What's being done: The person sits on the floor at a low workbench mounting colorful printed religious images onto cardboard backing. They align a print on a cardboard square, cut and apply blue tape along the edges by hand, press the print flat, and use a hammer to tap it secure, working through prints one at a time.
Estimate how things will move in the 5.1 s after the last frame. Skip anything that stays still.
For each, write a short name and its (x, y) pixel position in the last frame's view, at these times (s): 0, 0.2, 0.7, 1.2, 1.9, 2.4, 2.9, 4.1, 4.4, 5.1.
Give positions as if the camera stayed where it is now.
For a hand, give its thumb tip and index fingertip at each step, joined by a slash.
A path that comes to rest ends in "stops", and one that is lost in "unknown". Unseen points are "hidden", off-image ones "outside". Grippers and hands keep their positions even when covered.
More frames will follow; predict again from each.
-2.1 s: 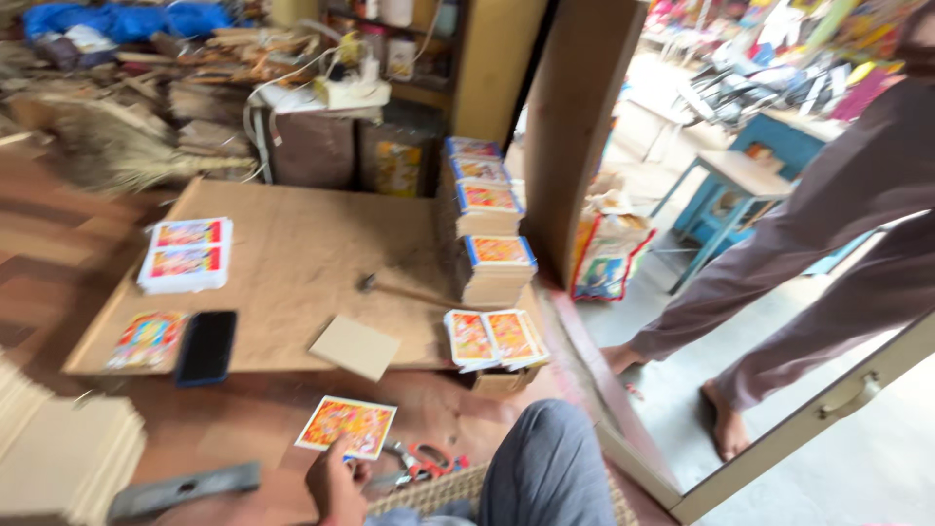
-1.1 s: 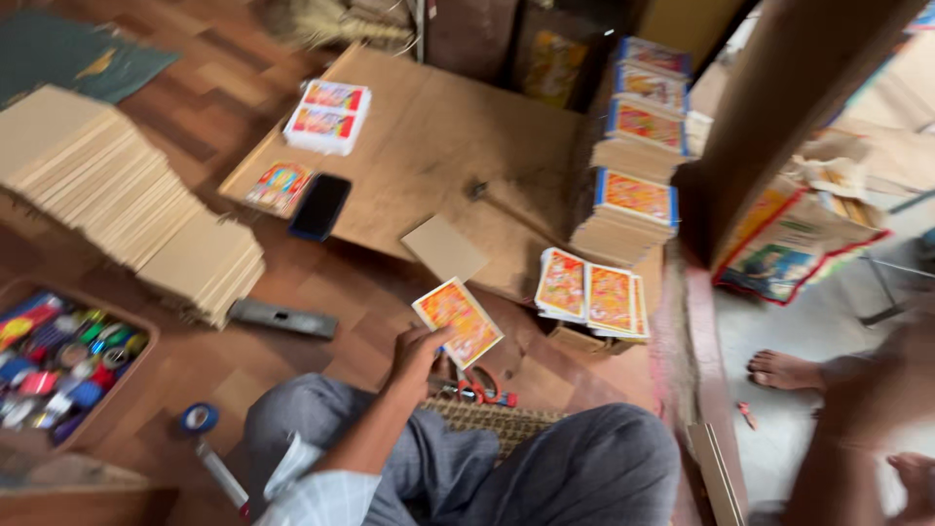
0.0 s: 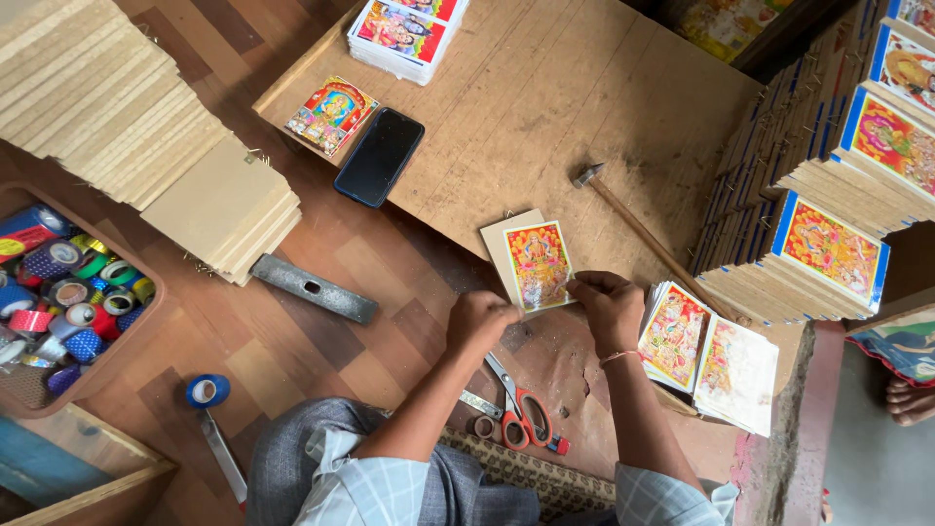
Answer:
small wooden-handled hammer: (643, 234) (643, 234) (643, 234) (643, 234) (643, 234) (643, 234) (643, 234) (643, 234) (634, 224) (609, 248)
left hand: (516, 308)/(507, 312) (502, 280)/(493, 266) (513, 293)/(504, 267) (514, 293)/(504, 267) (513, 297)/(503, 272) (517, 300)/(507, 272) (514, 300)/(503, 272) (513, 301)/(504, 274) (515, 299)/(507, 270) (517, 296)/(508, 268)
right hand: (573, 283)/(575, 276) (565, 281)/(570, 275) (564, 277)/(568, 271) (562, 277)/(566, 273) (563, 279)/(566, 273) (562, 278)/(567, 272) (562, 279)/(566, 273) (563, 281)/(571, 274) (612, 240)/(623, 233) (594, 249)/(599, 236)

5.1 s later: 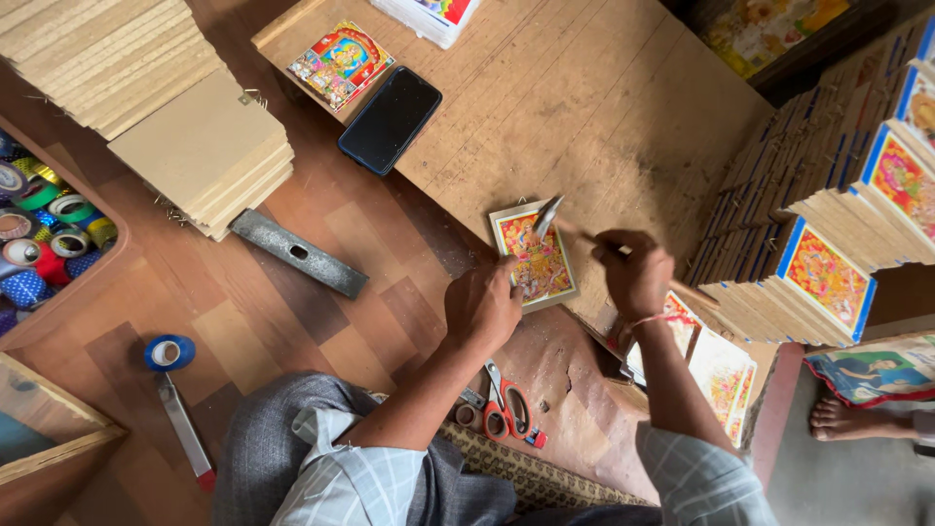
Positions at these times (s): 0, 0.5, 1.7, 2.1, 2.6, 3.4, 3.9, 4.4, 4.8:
small blue tape roll: hidden hidden (551, 332) (508, 326) hidden hidden hidden hidden hidden
left hand: (518, 289)/(512, 258) (513, 282)/(500, 271) (558, 348)/(547, 305) (526, 327)/(499, 337) (514, 308)/(493, 316) (513, 310)/(506, 313) stops
right hand: (598, 249)/(604, 236) (600, 287)/(604, 272) (567, 331)/(559, 332) (577, 305)/(573, 305) (574, 295)/(574, 297) (573, 294)/(579, 295) (574, 298)/(575, 291) (574, 299)/(576, 291) (564, 296)/(576, 290)

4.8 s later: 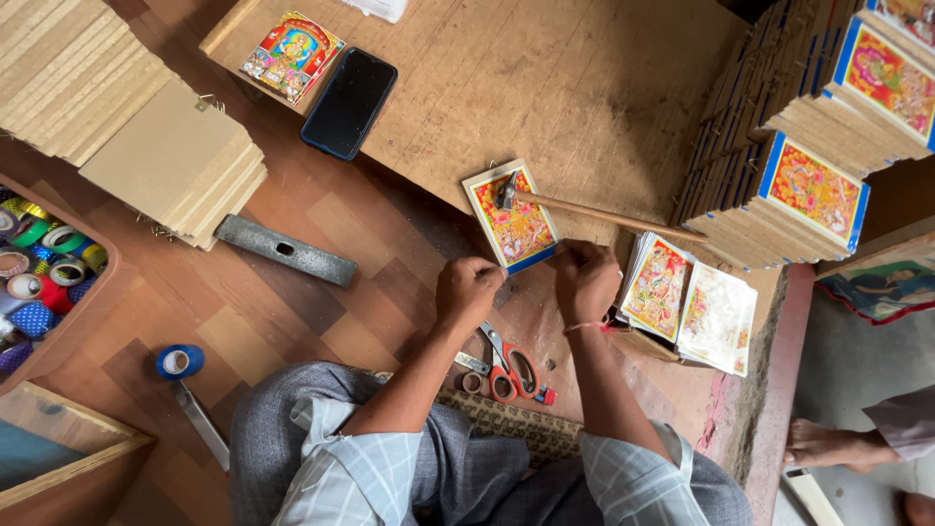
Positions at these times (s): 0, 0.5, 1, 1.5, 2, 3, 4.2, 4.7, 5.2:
small wooden-handled hammer: (595, 213) (595, 213) (595, 213) (595, 213) (595, 213) (595, 213) (593, 180) (609, 181) (609, 181)
orange-handled scissors: (503, 364) (503, 364) (498, 353) (511, 383) (537, 364) (535, 356) (511, 367) stops
left hand: (500, 270)/(501, 277) (503, 269)/(503, 277) (502, 253)/(498, 258) (499, 253)/(503, 232) (494, 256)/(501, 231) (487, 256)/(499, 235) (505, 242)/(505, 251) (494, 220)/(467, 201) (471, 241)/(464, 247)
right hand: (554, 249)/(566, 242) (562, 241)/(568, 240) (499, 370)/(516, 347) (514, 377)/(510, 392) (553, 374)/(540, 386) (537, 376)/(532, 360) (586, 171)/(608, 158) (535, 277)/(557, 258) (562, 276)/(588, 249)

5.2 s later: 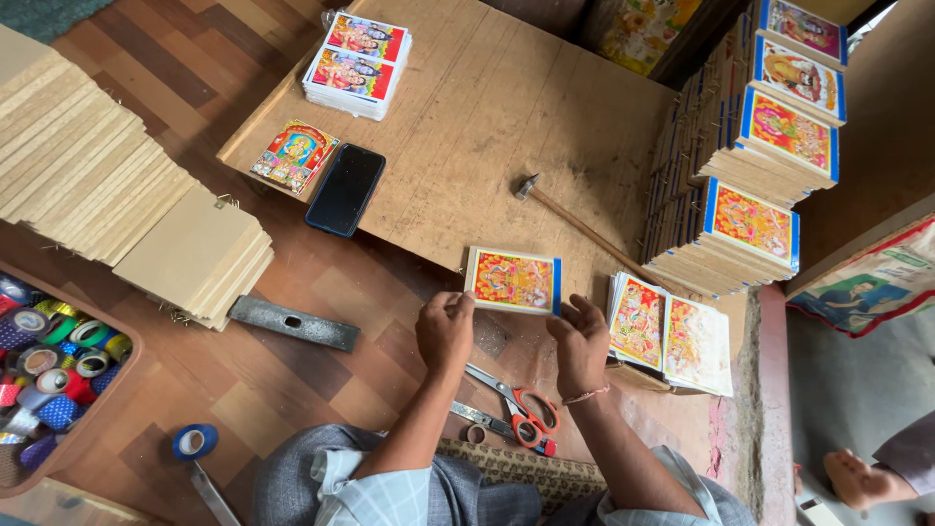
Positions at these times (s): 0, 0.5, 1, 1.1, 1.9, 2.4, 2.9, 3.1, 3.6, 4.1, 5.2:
small blue tape roll: hidden hidden (498, 339) (500, 336) (528, 320) (527, 324) hidden hidden hidden hidden hidden
left hand: (468, 293)/(462, 300) (485, 269)/(461, 261) (496, 310)/(496, 327) (502, 313)/(499, 309) (531, 333)/(523, 286) (526, 330)/(511, 346) (506, 319)/(486, 338) (503, 316)/(490, 321) stops
right hand: (554, 317)/(574, 290) (531, 317)/(540, 292) (562, 299)/(571, 272) (569, 301)/(573, 278) (548, 315)/(541, 316) (540, 324)/(536, 322) (555, 296)/(557, 297) (554, 296)/(557, 296) (554, 297)/(557, 297) (553, 295)/(563, 288) (554, 296)/(554, 291)

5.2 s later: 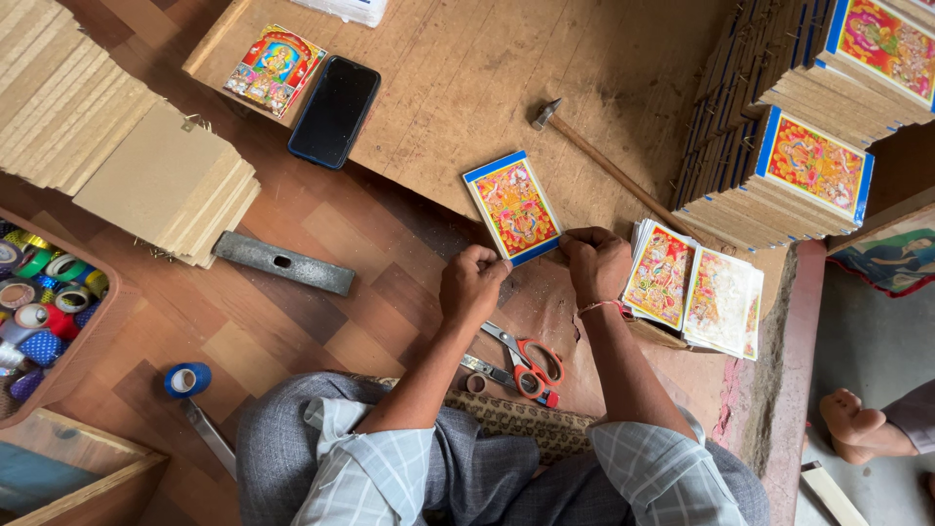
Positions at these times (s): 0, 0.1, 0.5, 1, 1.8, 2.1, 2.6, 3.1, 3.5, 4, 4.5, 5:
orange deity print: (514, 209) (515, 208) (513, 208) (512, 202) (513, 202) (514, 202) (513, 201) (514, 201) (514, 201) (512, 202) (518, 204) (603, 266)
cardboard backing piece: (514, 209) (515, 208) (513, 208) (513, 202) (515, 202) (515, 202) (515, 201) (515, 200) (515, 200) (513, 201) (518, 203) (601, 264)
orange-handled scissors: (523, 358) (523, 358) (523, 358) (523, 358) (508, 382) (515, 363) (523, 348) (524, 349) (528, 349) (510, 351) (505, 360) (513, 369)
small blue tape roll: hidden hidden hidden hidden hidden hidden hidden hidden hidden hidden (493, 275) (520, 303)
left hand: (506, 262)/(500, 270) (508, 262)/(502, 272) (511, 261)/(508, 269) (505, 253)/(503, 257) (498, 242)/(505, 217) (495, 242)/(504, 217) (495, 242)/(504, 217) (496, 242)/(504, 218) (493, 240)/(504, 219) (499, 244)/(503, 217) (509, 246)/(502, 262) (548, 284)/(532, 297)
right hand: (569, 239)/(569, 234) (566, 237)/(568, 233) (544, 242)/(570, 235) (555, 268)/(558, 269) (511, 381)/(498, 394) (519, 367)/(509, 384) (529, 357)/(519, 358) (535, 357)/(525, 370) (538, 356)/(529, 366) (514, 369)/(527, 356) (511, 377)/(511, 366) (651, 288)/(627, 274)

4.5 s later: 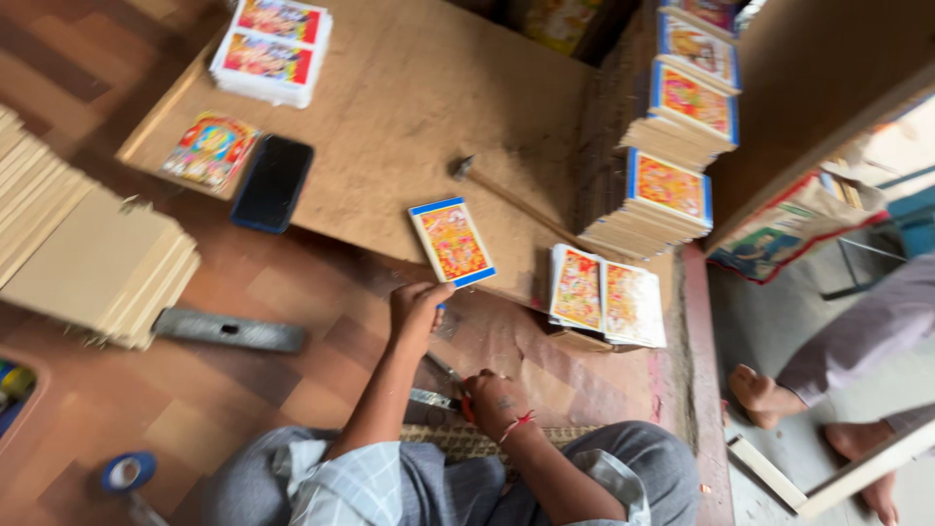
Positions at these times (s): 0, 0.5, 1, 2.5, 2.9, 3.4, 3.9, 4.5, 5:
orange deity print: (453, 243) (527, 281) (682, 182) stops
cardboard backing piece: (453, 243) (526, 281) (681, 186) hidden hidden hidden hidden hidden hidden
small blue tape roll: (440, 310) (468, 326) (453, 299) hidden (329, 287) (442, 321) (426, 310) (420, 298) (418, 295)
cardboard backing piece: (91, 257) (91, 257) (91, 257) (104, 236) (379, 230) (435, 253) (436, 252) (440, 251) (427, 246)
orange deity print: (633, 302) (633, 302) (633, 302) (633, 302) (633, 302) (631, 300) (632, 295) (636, 296) (441, 252)
left hand: (450, 282)/(446, 297) (489, 305)/(477, 320) (460, 265)/(463, 283) (112, 262)/(100, 260) (335, 258)/(330, 267) (449, 297)/(450, 305) (433, 283)/(432, 295) (418, 271)/(418, 285) (414, 265)/(417, 280)
right hand: (470, 404)/(468, 395) (573, 298)/(553, 290) (676, 215)/(675, 213) (495, 299)/(489, 291) (508, 316)/(514, 301) (616, 340)/(643, 299) (626, 322)/(628, 304) (667, 297)/(669, 290) (479, 276)/(461, 271)

